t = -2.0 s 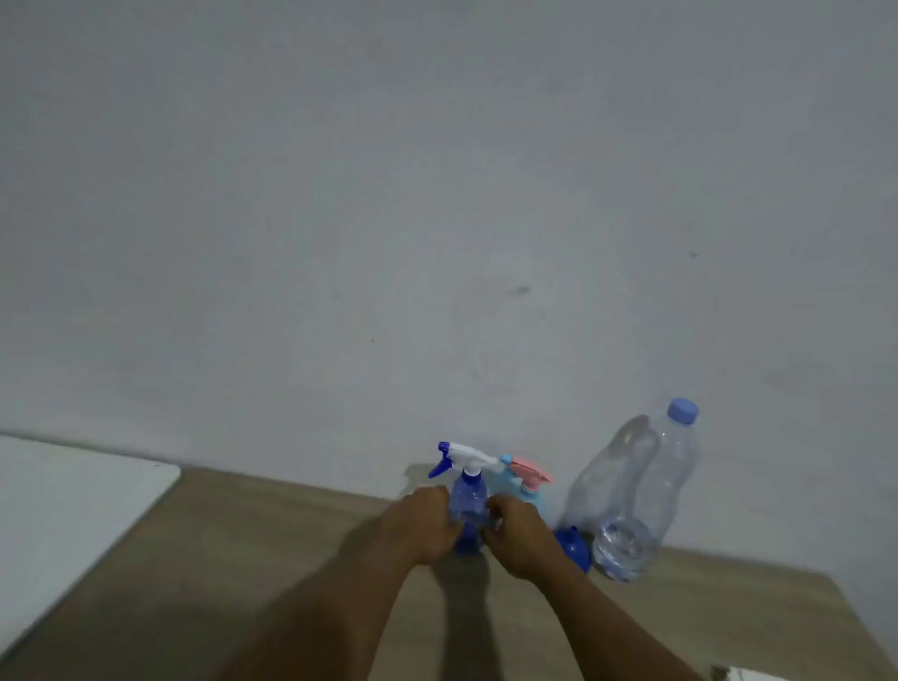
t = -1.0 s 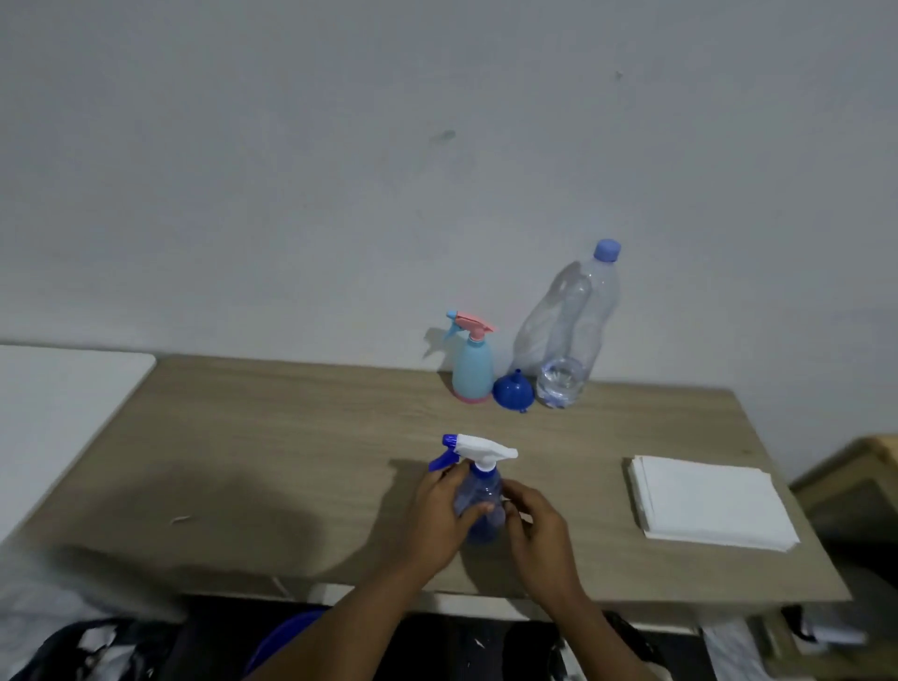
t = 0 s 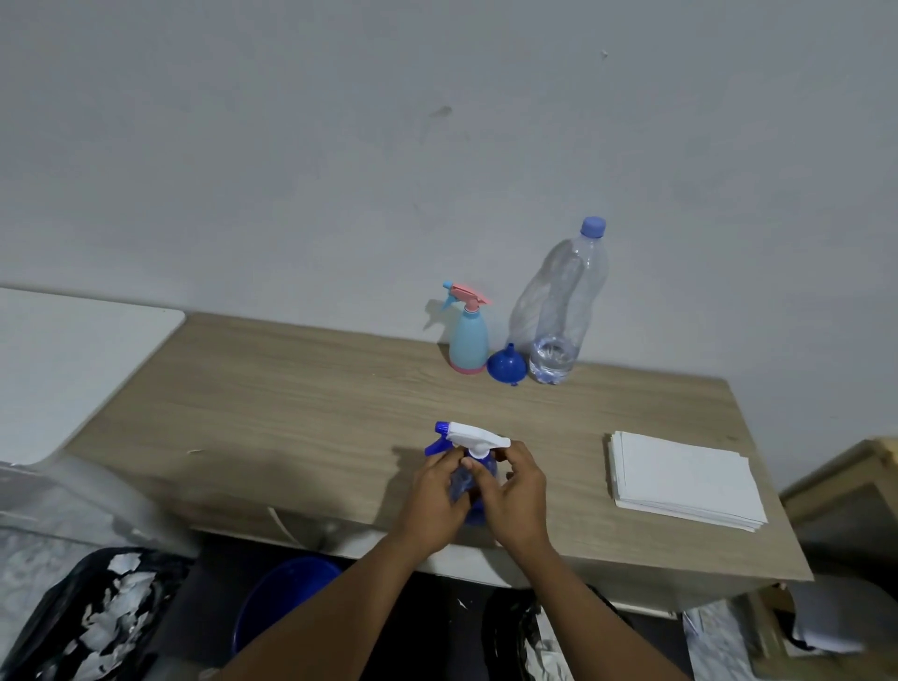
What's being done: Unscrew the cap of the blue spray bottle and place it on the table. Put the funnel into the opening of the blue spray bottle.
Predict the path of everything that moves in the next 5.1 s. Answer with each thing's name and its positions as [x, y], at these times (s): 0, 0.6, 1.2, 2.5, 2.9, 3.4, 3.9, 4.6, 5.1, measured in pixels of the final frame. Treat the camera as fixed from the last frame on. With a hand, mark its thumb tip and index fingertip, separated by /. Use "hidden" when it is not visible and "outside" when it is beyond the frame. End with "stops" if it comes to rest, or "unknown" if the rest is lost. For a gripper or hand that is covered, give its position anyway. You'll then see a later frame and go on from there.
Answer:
white and blue trigger spray cap: [471, 438] [471, 439] [469, 439] [465, 436] [464, 435] [468, 435] [558, 304] [531, 434] [524, 434]
left hand: [467, 488]/[479, 455] [469, 487]/[477, 459] [467, 486]/[474, 465] [461, 483]/[471, 460] [461, 486]/[471, 459] [460, 483]/[469, 466] [475, 483]/[460, 444] [478, 482]/[469, 443] [474, 476]/[465, 434]
right hand: [472, 461]/[477, 445] [474, 460]/[482, 451] [461, 457]/[485, 444] [459, 456]/[479, 445] [455, 452]/[482, 444] [465, 450]/[480, 444] [552, 332]/[554, 345] [534, 440]/[546, 451] [539, 421]/[558, 427]

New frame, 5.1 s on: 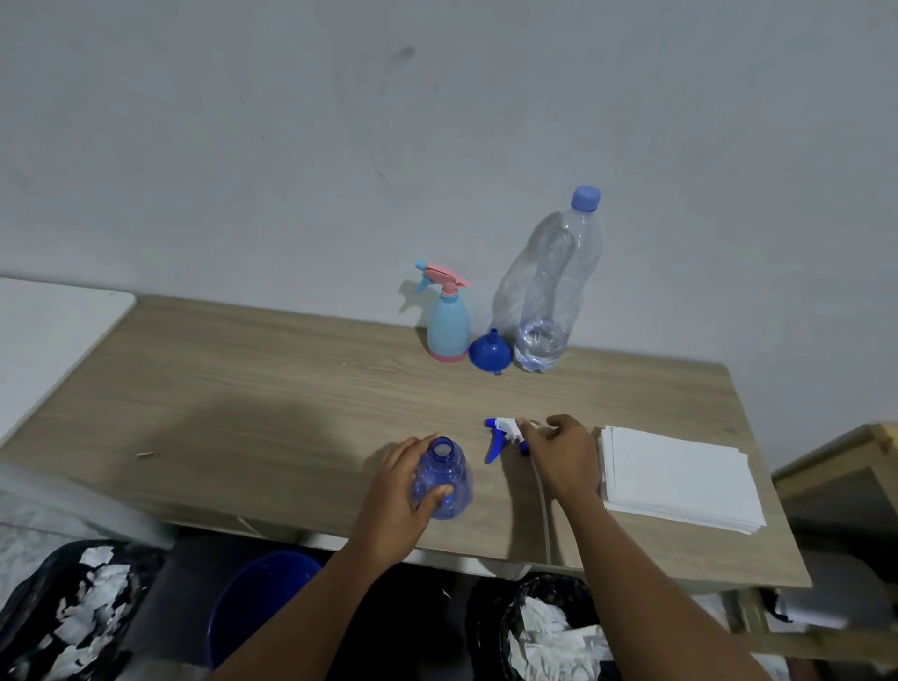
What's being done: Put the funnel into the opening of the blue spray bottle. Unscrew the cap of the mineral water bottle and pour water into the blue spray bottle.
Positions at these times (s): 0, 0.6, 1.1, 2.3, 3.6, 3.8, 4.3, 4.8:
translucent blue spray bottle: [442, 479] [426, 439] [424, 441] [437, 489] stops
blue plastic funnel: [490, 352] [486, 344] [476, 378] [469, 438] [441, 432] stops
large clear plastic water bottle: [560, 284] [560, 284] [560, 284] [560, 284] [560, 284] [560, 284] [566, 290] [606, 381]
small blue screw cap: [585, 198] [585, 198] [585, 198] [585, 198] [585, 198] [585, 198] [597, 206] [659, 272]
left hand: [448, 485]/[438, 437] [431, 455]/[423, 411] [433, 457]/[424, 412] [441, 484]/[436, 438] [420, 329]/[404, 304] [524, 263]/[502, 240] [593, 254]/[565, 213] [656, 343]/[620, 283]
right hand: [522, 419]/[544, 423] [473, 356]/[494, 340] [461, 397]/[494, 375] [440, 471]/[481, 385] [549, 346]/[583, 314] [574, 289]/[608, 264] [591, 300]/[611, 253] [650, 398]/[686, 331]

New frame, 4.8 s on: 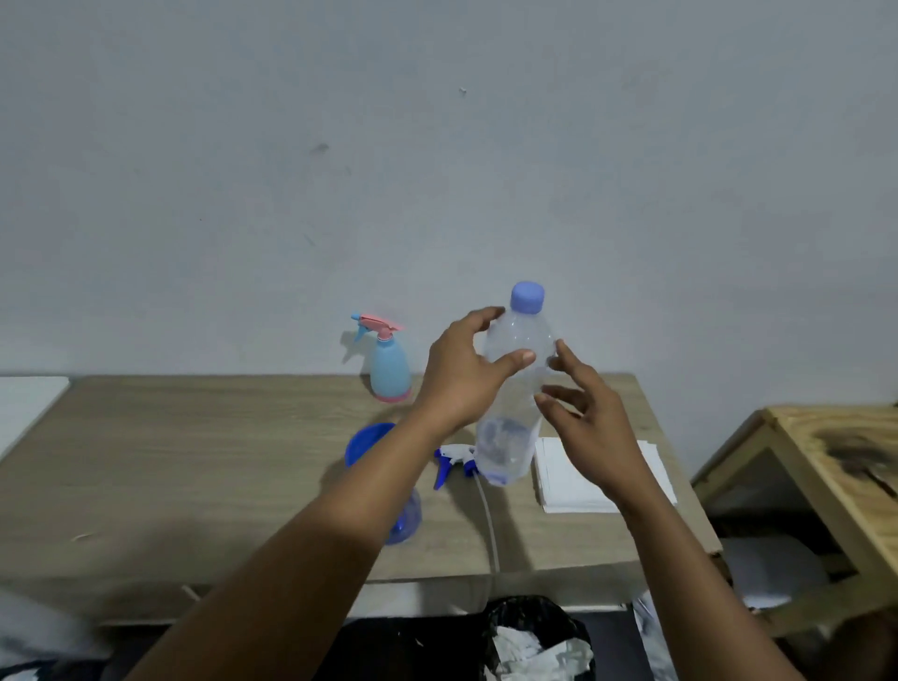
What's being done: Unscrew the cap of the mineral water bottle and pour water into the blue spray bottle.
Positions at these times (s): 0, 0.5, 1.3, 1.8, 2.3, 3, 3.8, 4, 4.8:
translucent blue spray bottle: [403, 515] [403, 515] [403, 515] [403, 515] [403, 515] [403, 515] [403, 515] [403, 515] [389, 530]
large clear plastic water bottle: [514, 390] [516, 467] [510, 464] [509, 464] [509, 466] [512, 464] [514, 460] [512, 453] [523, 540]
small blue screw cap: [528, 296] [533, 389] [527, 386] [526, 384] [528, 385] [560, 542] hidden hidden hidden
left hand: [534, 350]/[504, 308] [537, 441]/[507, 389] [528, 446]/[498, 400] [527, 445]/[497, 399] [525, 446]/[498, 401] [527, 449]/[497, 399] [540, 450]/[502, 401] [516, 443]/[478, 384] [409, 487]/[366, 447]
right hand: [543, 396]/[559, 339] [551, 483]/[560, 427] [516, 388]/[520, 369] [524, 378]/[522, 367] [530, 376]/[518, 362] [543, 546]/[555, 538] [477, 481]/[551, 422] [484, 465]/[558, 411] [463, 529]/[456, 424]

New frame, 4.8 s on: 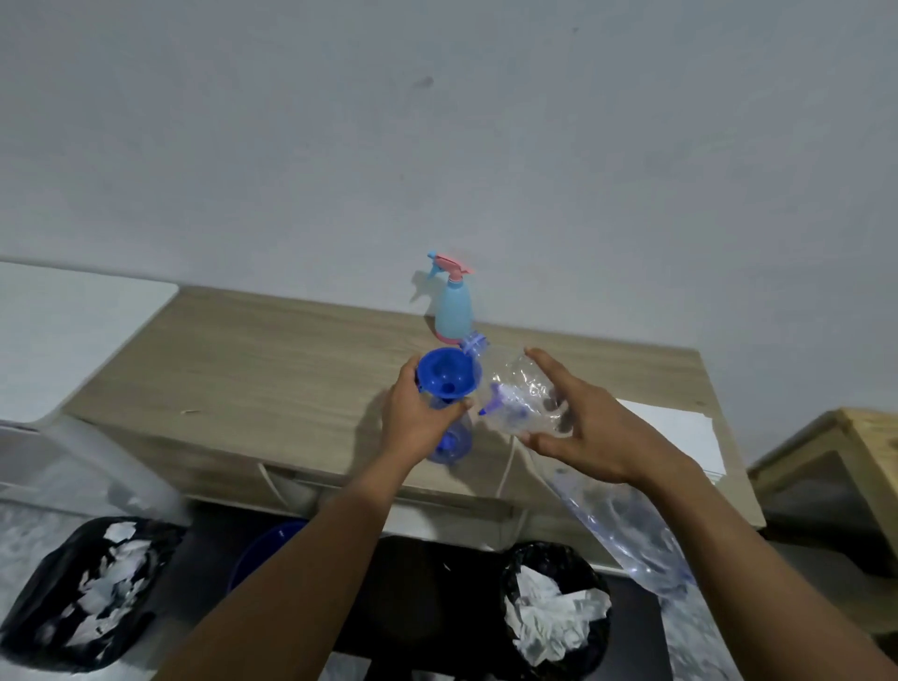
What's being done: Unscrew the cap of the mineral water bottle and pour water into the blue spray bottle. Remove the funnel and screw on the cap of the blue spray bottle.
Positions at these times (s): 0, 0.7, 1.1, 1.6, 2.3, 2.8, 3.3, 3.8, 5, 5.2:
translucent blue spray bottle: [450, 435] [449, 430] [452, 428] [455, 422] [462, 419] [463, 418] [457, 417] [452, 417] [393, 393] [391, 391]
white and blue trigger spray cap: [502, 403] [502, 403] [502, 403] [502, 403] [502, 403] [502, 403] [502, 403] [502, 403] [502, 403] [498, 385]
blue plastic funnel: [448, 375] [451, 370] [453, 369] [455, 367] [457, 368] [457, 371] [457, 369] [457, 356] [449, 441] [449, 442]
large clear plastic water bottle: [575, 456] [606, 462] [614, 460] [615, 455] [588, 392] [579, 381] stops
left hand: [472, 402]/[437, 363] [473, 397]/[438, 356] [478, 395]/[443, 355] [481, 390]/[445, 352] [475, 394]/[443, 354] [477, 397]/[444, 356] [478, 408]/[438, 360] [461, 414]/[450, 399] [406, 404]/[391, 383] [406, 405]/[390, 381]
right hand: [522, 437]/[528, 344] [539, 442]/[525, 347] [546, 435]/[527, 343] [548, 432]/[525, 345] [566, 386]/[621, 306] [556, 391]/[635, 336] [489, 410]/[521, 366] [439, 385]/[473, 317] [432, 433]/[468, 404] [491, 399]/[496, 388]

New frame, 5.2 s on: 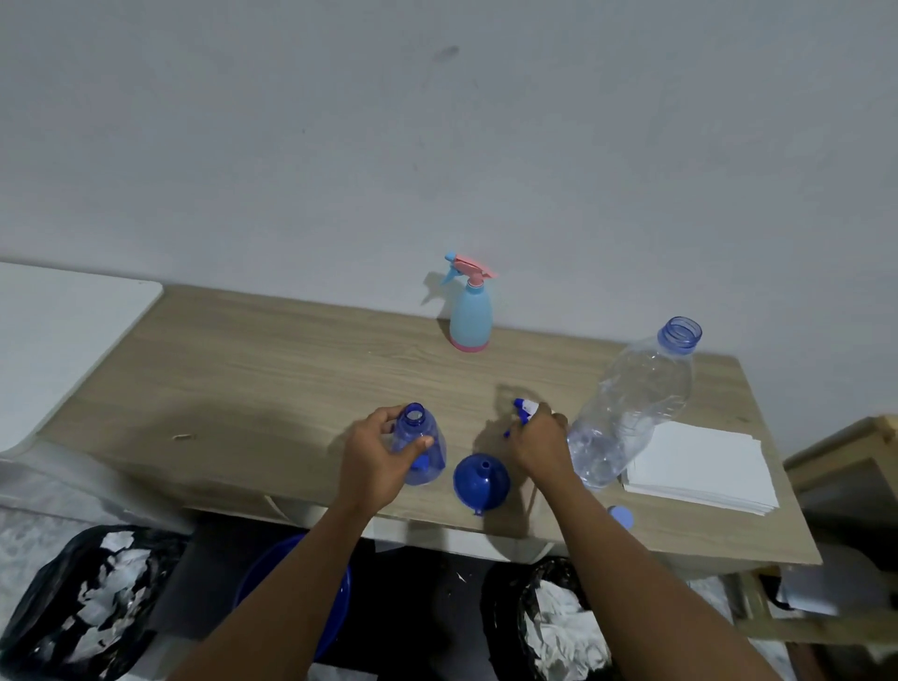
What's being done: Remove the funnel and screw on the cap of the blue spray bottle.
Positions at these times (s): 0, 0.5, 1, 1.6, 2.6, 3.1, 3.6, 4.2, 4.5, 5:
translucent blue spray bottle: [418, 445] [420, 446] [421, 446] [423, 448] [419, 455] [417, 458] [417, 455] [412, 448] [413, 451] [443, 453]
white and blue trigger spray cap: [528, 410] [512, 410] [494, 320] [427, 313] [406, 401] [416, 389] [420, 392] [422, 391] [431, 392] [474, 358]
left hand: [428, 441]/[408, 412] [426, 439]/[411, 411] [429, 441]/[414, 412] [428, 442]/[415, 410] [406, 446]/[415, 416] [407, 444]/[412, 413] [400, 446]/[410, 417] [404, 434]/[406, 412] [412, 466]/[396, 404] [381, 500]/[341, 446]
right hand: [520, 426]/[523, 410] [513, 432]/[513, 425] [492, 346]/[519, 331] [422, 337]/[451, 321] [394, 424]/[421, 415] [388, 423]/[417, 408] [398, 422]/[407, 408] [398, 417]/[405, 409] [408, 424]/[429, 400] [448, 364]/[443, 358]

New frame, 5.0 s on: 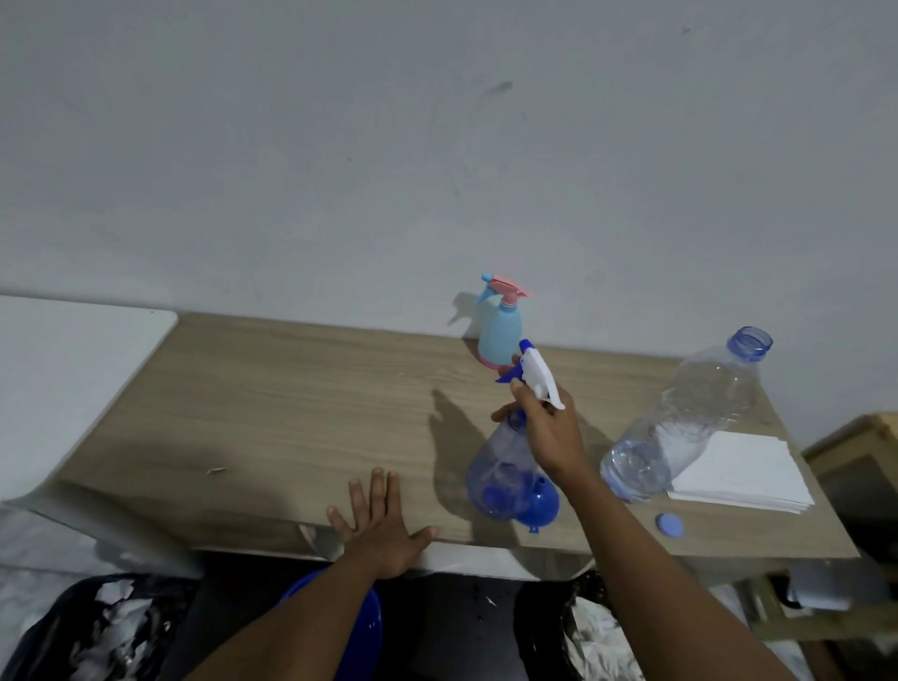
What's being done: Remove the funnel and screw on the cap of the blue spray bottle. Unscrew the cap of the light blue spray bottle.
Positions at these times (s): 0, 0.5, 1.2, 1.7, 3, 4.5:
translucent blue spray bottle: [505, 470] [563, 556] [554, 532] [458, 351] [438, 330] [438, 330]
white and blue trigger spray cap: [537, 374] [516, 434] [547, 406] [457, 293] [435, 274] [435, 274]
light blue spray bottle with pink head: [501, 330] [501, 330] [501, 330] [501, 330] [498, 313] [469, 489]
left hand: [439, 523]/[389, 470] [441, 528]/[390, 474] [439, 513]/[389, 460] [439, 499]/[381, 440] [504, 332]/[482, 307] [470, 500]/[462, 457]
right hand: [516, 381]/[511, 375] [507, 416]/[497, 448] [541, 410]/[547, 416] [465, 310]/[464, 306] [523, 329]/[515, 318] [462, 471]/[480, 455]

